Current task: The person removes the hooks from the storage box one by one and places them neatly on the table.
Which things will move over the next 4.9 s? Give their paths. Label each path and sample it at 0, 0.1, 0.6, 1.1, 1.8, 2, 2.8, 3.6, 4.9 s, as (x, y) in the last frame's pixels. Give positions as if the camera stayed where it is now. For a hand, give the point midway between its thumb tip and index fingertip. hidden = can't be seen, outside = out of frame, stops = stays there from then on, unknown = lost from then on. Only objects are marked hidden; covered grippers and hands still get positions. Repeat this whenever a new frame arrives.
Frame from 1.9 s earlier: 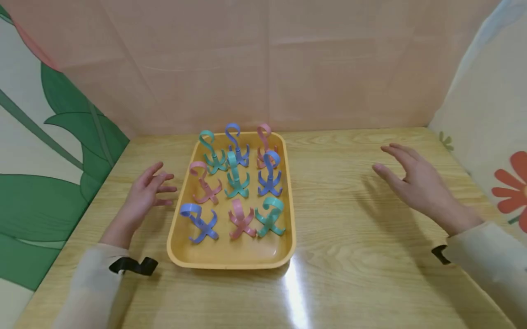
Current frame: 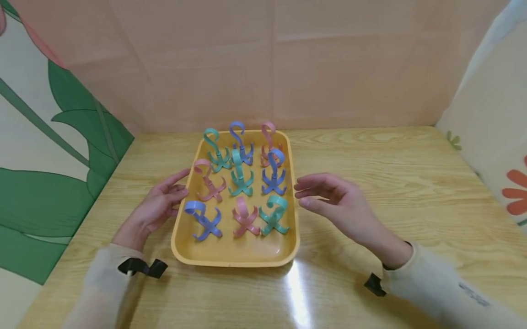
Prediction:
green plastic four-prong hook: (273, 215) (273, 215) (273, 215) (274, 215) (275, 214) (275, 215) (274, 214) (296, 187) (320, 151)
right hand: (310, 193) (305, 194) (290, 202) (286, 203) (289, 204) (290, 205) (291, 203) (322, 173) (336, 132)

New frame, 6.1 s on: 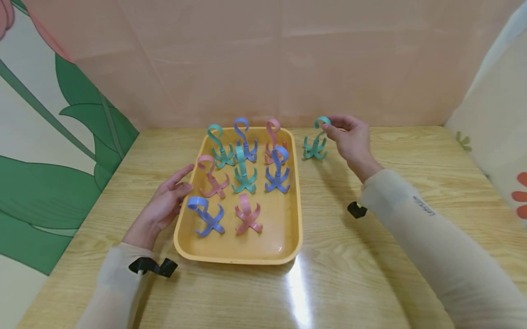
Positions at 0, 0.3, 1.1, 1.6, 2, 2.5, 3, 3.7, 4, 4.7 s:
right hand: (333, 122) (332, 123) (334, 121) (341, 116) (317, 134) (293, 149) (284, 150) (284, 151) (284, 152) (285, 147)

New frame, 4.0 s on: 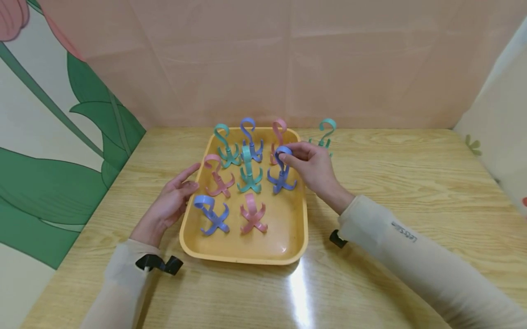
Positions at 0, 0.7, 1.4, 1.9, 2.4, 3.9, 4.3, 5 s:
blue plastic four-prong hook: (282, 172) (282, 168) (298, 162) (325, 159) (345, 158) (357, 143) stops
right hand: (291, 153) (291, 147) (312, 140) (343, 139) (364, 138) (372, 122) stops

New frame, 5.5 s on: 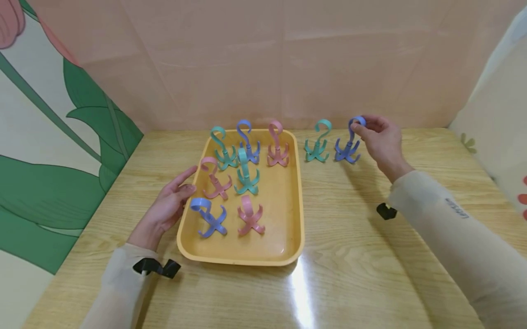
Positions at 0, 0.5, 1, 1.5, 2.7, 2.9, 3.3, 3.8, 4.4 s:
right hand: (365, 121) (364, 111) (334, 117) (307, 130) (280, 125) (279, 126) (280, 126) (281, 125) (281, 121)

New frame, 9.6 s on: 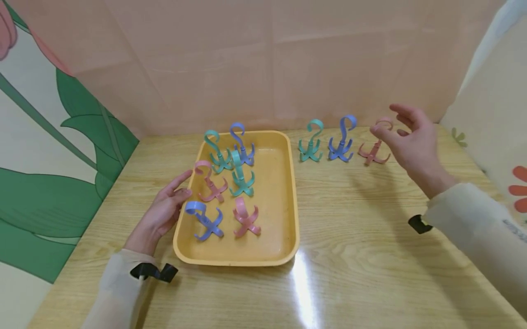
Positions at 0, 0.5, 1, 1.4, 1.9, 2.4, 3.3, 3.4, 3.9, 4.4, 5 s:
pink plastic four-prong hook: (245, 218) (245, 218) (245, 218) (245, 218) (245, 218) (245, 217) (249, 215) (249, 216) (249, 215) (250, 215) (255, 210)
right hand: (392, 115) (351, 143) (308, 174) (278, 191) (249, 205) (243, 205) (251, 205) (251, 207) (253, 204) (255, 202) (261, 196)

